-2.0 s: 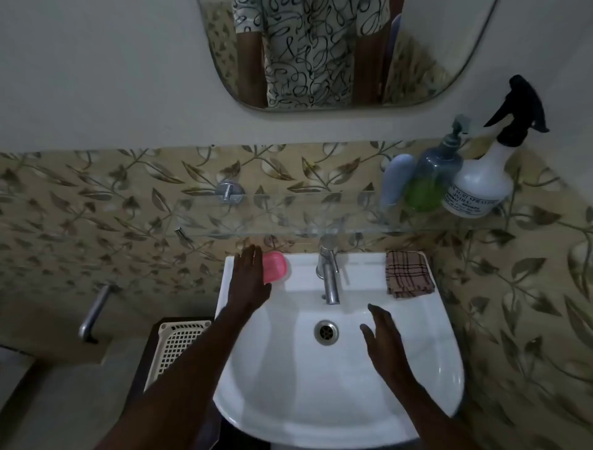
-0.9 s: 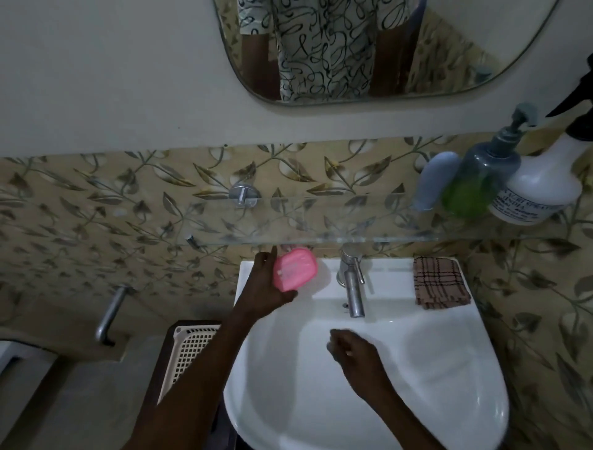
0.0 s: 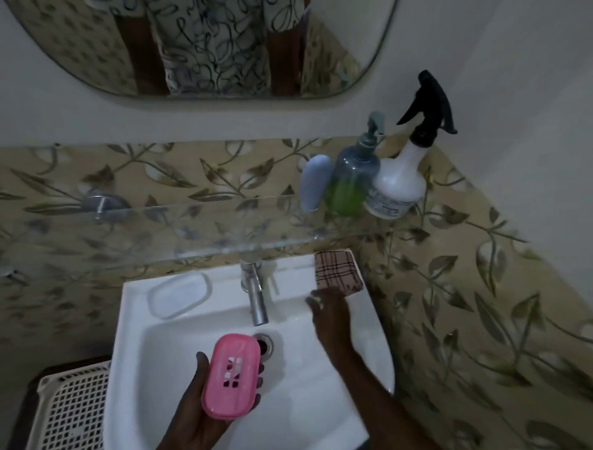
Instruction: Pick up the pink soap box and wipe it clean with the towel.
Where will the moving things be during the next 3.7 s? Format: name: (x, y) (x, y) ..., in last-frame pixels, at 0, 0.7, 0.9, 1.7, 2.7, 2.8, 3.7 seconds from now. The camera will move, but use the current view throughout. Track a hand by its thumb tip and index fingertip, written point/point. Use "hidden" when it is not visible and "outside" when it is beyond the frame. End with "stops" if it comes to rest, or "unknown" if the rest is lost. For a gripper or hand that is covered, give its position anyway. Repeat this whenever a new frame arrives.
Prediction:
pink slotted soap box lid: (232, 376) (225, 385) (223, 385) (220, 377) (228, 380) (226, 374) (211, 392)
brown checked towel: (337, 272) (334, 278) (334, 278) (332, 335) (239, 356) (259, 344) (233, 345)
left hand: (199, 354)/(249, 361) (198, 366)/(245, 368) (196, 369)/(241, 368) (204, 355)/(239, 354) (216, 349)/(247, 347) (205, 348)/(238, 349) (215, 342)/(248, 349)
right hand: (306, 301)/(310, 305) (341, 262)/(339, 270) (336, 253)/(334, 262) (334, 305)/(333, 312) (244, 360)/(238, 332) (274, 333)/(269, 317) (228, 375)/(215, 362)

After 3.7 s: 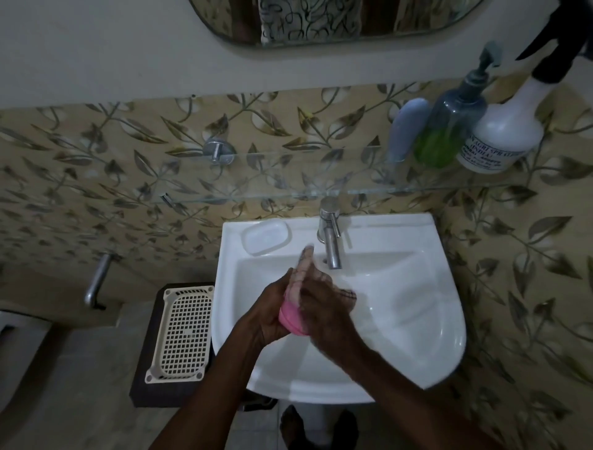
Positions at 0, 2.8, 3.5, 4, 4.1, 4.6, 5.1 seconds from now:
pink slotted soap box lid: (292, 314) (293, 281) (294, 273) (294, 268) (299, 282) (290, 284) (315, 255)
brown checked towel: (312, 278) (315, 280) (294, 333) (314, 316) (329, 288) (319, 275) (317, 332)
left hand: (297, 274)/(324, 286) (282, 250)/(306, 253) unknown
right hand: (308, 300)/(297, 289) (309, 247)/(299, 237) (285, 289)/(280, 297) (322, 280)/(326, 293) (328, 277)/(333, 281) (321, 287)/(311, 269) (316, 286)/(309, 291)

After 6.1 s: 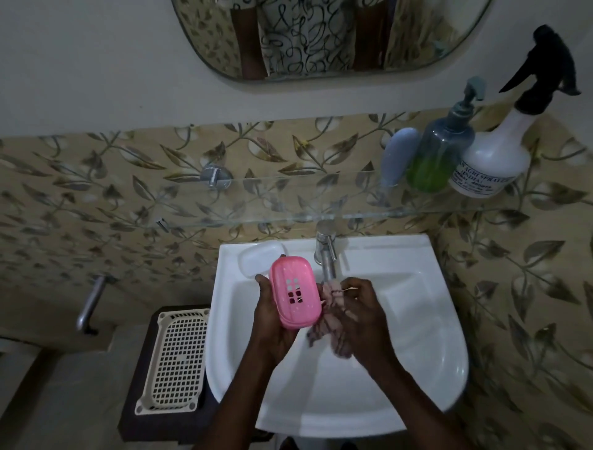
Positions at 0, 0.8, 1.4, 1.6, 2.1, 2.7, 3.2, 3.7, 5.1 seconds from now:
pink slotted soap box lid: (296, 291) (301, 303) (301, 303) (302, 293) (313, 280) (306, 299) (310, 292) (300, 288) (294, 306)
brown checked towel: (332, 318) (319, 289) (327, 287) (319, 280) (317, 343) (320, 266) (335, 294) (356, 331) (304, 283)
left hand: (264, 275)/(302, 274) (292, 276)/(316, 274) (298, 275)/(325, 276) (300, 266)/(323, 265) (298, 269)/(312, 259) (297, 271)/(321, 283) (299, 274)/(318, 271) (294, 261)/(321, 279) (294, 268)/(315, 274)
right hand: (338, 299)/(334, 293) (313, 319)/(299, 315) (336, 330)/(313, 327) (341, 308)/(319, 303) (316, 304)/(308, 309) (329, 289)/(324, 269) (304, 310)/(311, 310) (334, 288)/(322, 277) (312, 314)/(308, 284)

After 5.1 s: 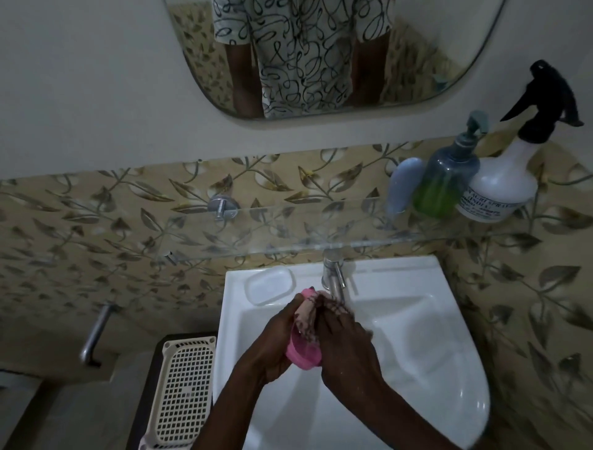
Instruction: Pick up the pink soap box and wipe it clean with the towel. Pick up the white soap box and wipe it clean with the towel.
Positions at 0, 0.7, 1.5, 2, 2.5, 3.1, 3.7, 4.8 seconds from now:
pink slotted soap box lid: (304, 339) (309, 319) (305, 346) (300, 342) (319, 348) (319, 334) (353, 329) (384, 276)
brown checked towel: (313, 314) (322, 356) (374, 355) (330, 322) (344, 363) (329, 385) (387, 312) (417, 398)
left hand: (303, 298)/(325, 304) (305, 328)/(328, 328) (304, 323)/(324, 335) (304, 312)/(330, 330) (326, 333)/(314, 307) (327, 317)/(335, 334) (352, 350)/(357, 340) (378, 329)/(384, 321)
right hand: (323, 346)/(318, 314) (323, 320)/(318, 314) (382, 329)/(372, 320) (342, 335)/(328, 330) (346, 328)/(338, 323) (331, 318)/(325, 322) (388, 327)/(384, 334) (427, 385)/(427, 377)

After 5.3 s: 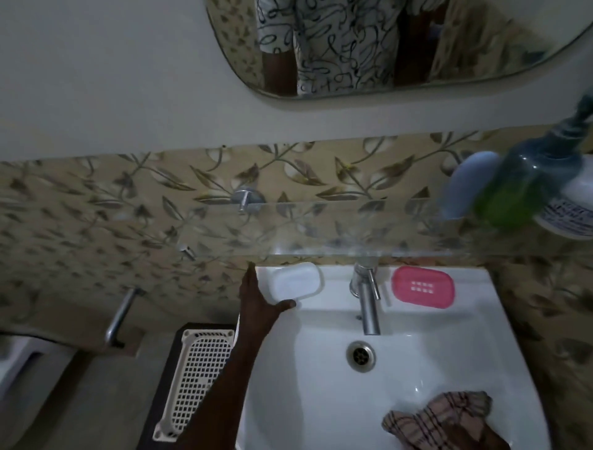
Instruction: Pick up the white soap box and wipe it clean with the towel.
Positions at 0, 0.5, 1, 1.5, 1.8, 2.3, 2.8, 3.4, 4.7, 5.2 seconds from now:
white soap box: (295, 281) (310, 328) (330, 391) (324, 343) (324, 346) (336, 333) (339, 347) (353, 360) hidden (347, 384)
brown checked towel: (451, 444) outside outside outside (432, 434) (355, 346) (350, 349) (374, 408) (321, 368) (380, 365)

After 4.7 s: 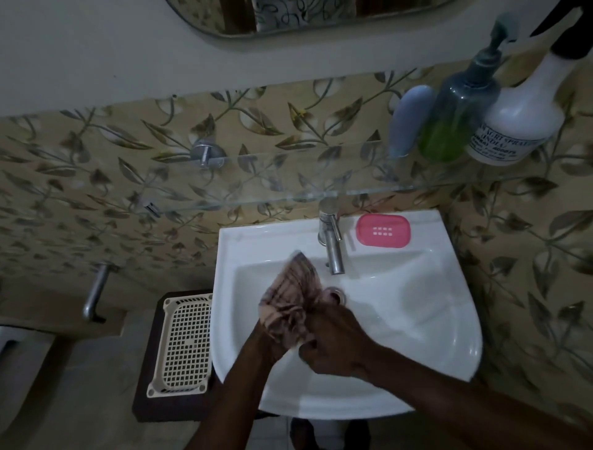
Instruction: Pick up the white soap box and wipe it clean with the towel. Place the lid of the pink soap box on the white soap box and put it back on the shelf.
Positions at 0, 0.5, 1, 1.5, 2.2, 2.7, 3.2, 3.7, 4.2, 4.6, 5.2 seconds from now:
pink slotted soap box lid: (383, 230) (383, 230) (383, 230) (383, 230) (383, 230) (383, 230) (383, 230) (383, 230) (383, 230) (383, 230) (355, 288)
white soap box: hidden (316, 313) (304, 298) (306, 301) (317, 302) (310, 280) (318, 292) (295, 312) (300, 320) (299, 313) (323, 315)
brown checked towel: (291, 302) (343, 294) (321, 288) (315, 270) (333, 252) (335, 284) (351, 272) (351, 296) (343, 326) (320, 323) (325, 347)
left hand: (278, 305)/(292, 307) (299, 275)/(307, 273) (322, 295)/(329, 303) (318, 312)/(327, 303) (326, 289)/(334, 297) (317, 298)/(333, 297) (303, 290)/(309, 280) (309, 302)/(311, 279) (305, 314)/(322, 307) (304, 307)/(319, 303) (319, 285)/(333, 293)
right hand: (308, 341)/(312, 343) (327, 277)/(314, 283) (322, 282)/(308, 284) (324, 271)/(306, 276) (331, 250)/(324, 264) (315, 297)/(320, 287) (340, 279)/(334, 292) (347, 293)/(347, 286) (328, 276)/(337, 286) (396, 229)/(401, 210) (369, 301)/(368, 286)

